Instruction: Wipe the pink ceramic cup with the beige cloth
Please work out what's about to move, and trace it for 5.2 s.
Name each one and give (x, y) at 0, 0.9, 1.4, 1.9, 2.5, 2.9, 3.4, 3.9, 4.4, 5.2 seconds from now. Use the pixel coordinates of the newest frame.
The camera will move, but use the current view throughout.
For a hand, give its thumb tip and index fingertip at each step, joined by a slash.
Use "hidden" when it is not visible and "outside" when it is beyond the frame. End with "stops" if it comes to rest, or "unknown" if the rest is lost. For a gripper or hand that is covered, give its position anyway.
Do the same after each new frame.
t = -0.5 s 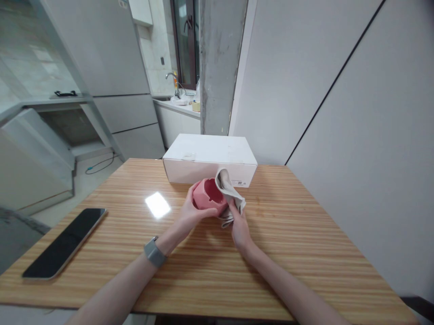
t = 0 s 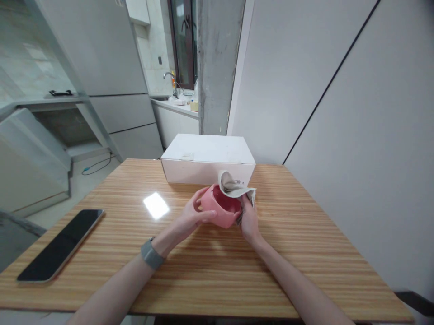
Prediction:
pink ceramic cup: (221, 206) (196, 193) (204, 196) (213, 199) (217, 203) (215, 201) (218, 210) (212, 201) (219, 209) (219, 208)
beige cloth: (237, 190) (220, 201) (210, 208) (238, 193) (239, 188) (240, 188) (236, 188) (238, 191) stops
left hand: (217, 213)/(212, 188) (217, 207)/(197, 184) unknown

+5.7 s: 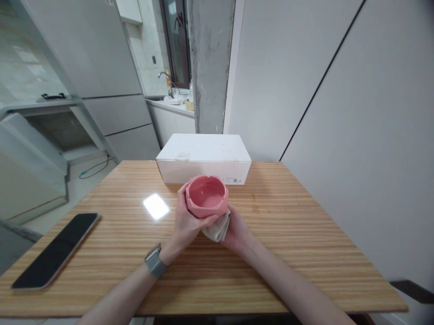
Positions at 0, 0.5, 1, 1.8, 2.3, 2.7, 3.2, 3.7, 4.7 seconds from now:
pink ceramic cup: (207, 197) (207, 194) (197, 190) (240, 204) (278, 202) (278, 198) stops
beige cloth: (218, 227) (228, 211) (249, 205) (297, 248) (304, 250) stops
left hand: (218, 213)/(193, 182) (218, 212)/(193, 177) (205, 200)/(188, 179) (248, 218)/(231, 191) (292, 220)/(270, 189) (293, 212)/(273, 186) (249, 224)/(247, 217) (197, 245)/(193, 256) (199, 247)/(196, 260)
right hand: (215, 200)/(205, 196) (228, 191)/(215, 189) (266, 193)/(251, 193) (310, 239)/(307, 211) (310, 235)/(307, 214) (312, 234)/(309, 214) (259, 244)/(254, 240) (229, 251)/(234, 264) (230, 252)/(234, 262)

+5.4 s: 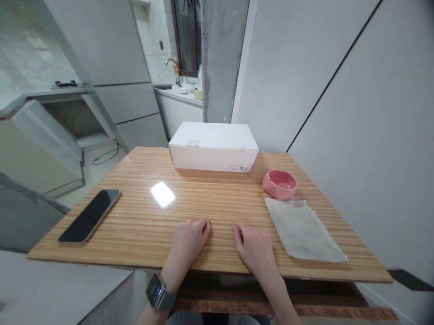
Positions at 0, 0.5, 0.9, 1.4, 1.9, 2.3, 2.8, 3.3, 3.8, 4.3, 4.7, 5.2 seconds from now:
pink ceramic cup: (280, 184) (280, 184) (280, 184) (280, 184) (283, 185) (259, 181) (170, 175) stops
beige cloth: (302, 230) (302, 230) (302, 230) (302, 230) (302, 230) (302, 230) (302, 230) (302, 230) (302, 230) (287, 235) (208, 230) (157, 229)
left hand: (207, 220)/(204, 232) (208, 221)/(204, 232) (208, 220)/(204, 228) (239, 208)/(239, 209) (291, 197)/(281, 172) (264, 192)/(257, 168) (178, 179)/(160, 166) (179, 180)/(165, 169) (181, 178)/(157, 163) (251, 227)/(250, 214) (198, 230)/(198, 215) (141, 231)/(141, 220)
right hand: (236, 227)/(238, 235) (236, 227)/(238, 236) (237, 227)/(238, 235) (238, 228)/(238, 236) (239, 229)/(239, 237) (239, 228)/(239, 237) (238, 228)/(239, 238) (238, 228)/(239, 238) (281, 253)/(287, 243) (275, 254)/(270, 246) (252, 270)/(246, 257) (271, 255)/(267, 245)

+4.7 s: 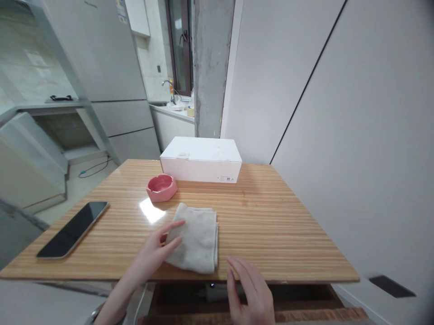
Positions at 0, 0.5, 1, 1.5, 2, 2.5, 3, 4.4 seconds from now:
beige cloth: (193, 238) (144, 240) (137, 236) stops
left hand: (183, 237)/(185, 224) (127, 243)/(127, 232) (195, 233)/(196, 240) (202, 236)/(202, 243) (204, 236)/(203, 248) (204, 236)/(203, 247) (204, 237)/(203, 247) (169, 188)/(157, 167)
right hand: (231, 273)/(226, 261) (251, 259)/(248, 250) (224, 236)/(225, 246) (218, 235)/(218, 245) stops

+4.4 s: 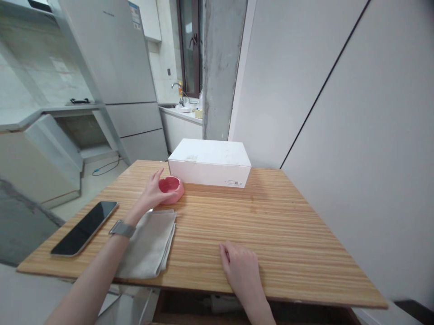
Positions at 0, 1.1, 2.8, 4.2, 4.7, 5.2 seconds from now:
pink ceramic cup: (171, 190) (213, 196) (211, 195) (199, 209) (210, 203) (206, 211)
beige cloth: (149, 244) (149, 244) (258, 232) (219, 225) (222, 208) (220, 217)
left hand: (176, 191)/(165, 169) (216, 201)/(206, 177) (219, 205)/(205, 176) (208, 190)/(214, 202) (209, 191)/(215, 195) (208, 189)/(219, 200)
right hand: (224, 245)/(225, 257) (226, 245)/(224, 254) (267, 222)/(263, 219) (210, 242)/(206, 228) (216, 222)/(209, 210) (214, 230)/(207, 220)

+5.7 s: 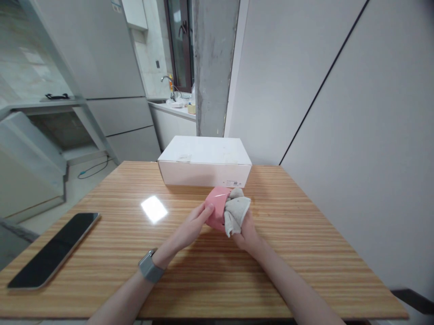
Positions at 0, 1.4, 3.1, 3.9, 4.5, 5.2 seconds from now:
pink ceramic cup: (218, 208) (203, 225) (212, 220) (210, 218) (215, 219) (209, 227)
beige cloth: (236, 212) (221, 237) (230, 230) (226, 231) (231, 230) (228, 234)
left hand: (214, 204)/(223, 204) (209, 199)/(218, 211) (205, 199)/(213, 212) (210, 204)/(212, 211) (215, 208)/(222, 202) (214, 205)/(223, 212)
right hand: (227, 225)/(218, 211) (215, 250)/(209, 239) (221, 246)/(216, 235) (221, 246)/(212, 234) (226, 244)/(217, 234) (223, 248)/(217, 241)

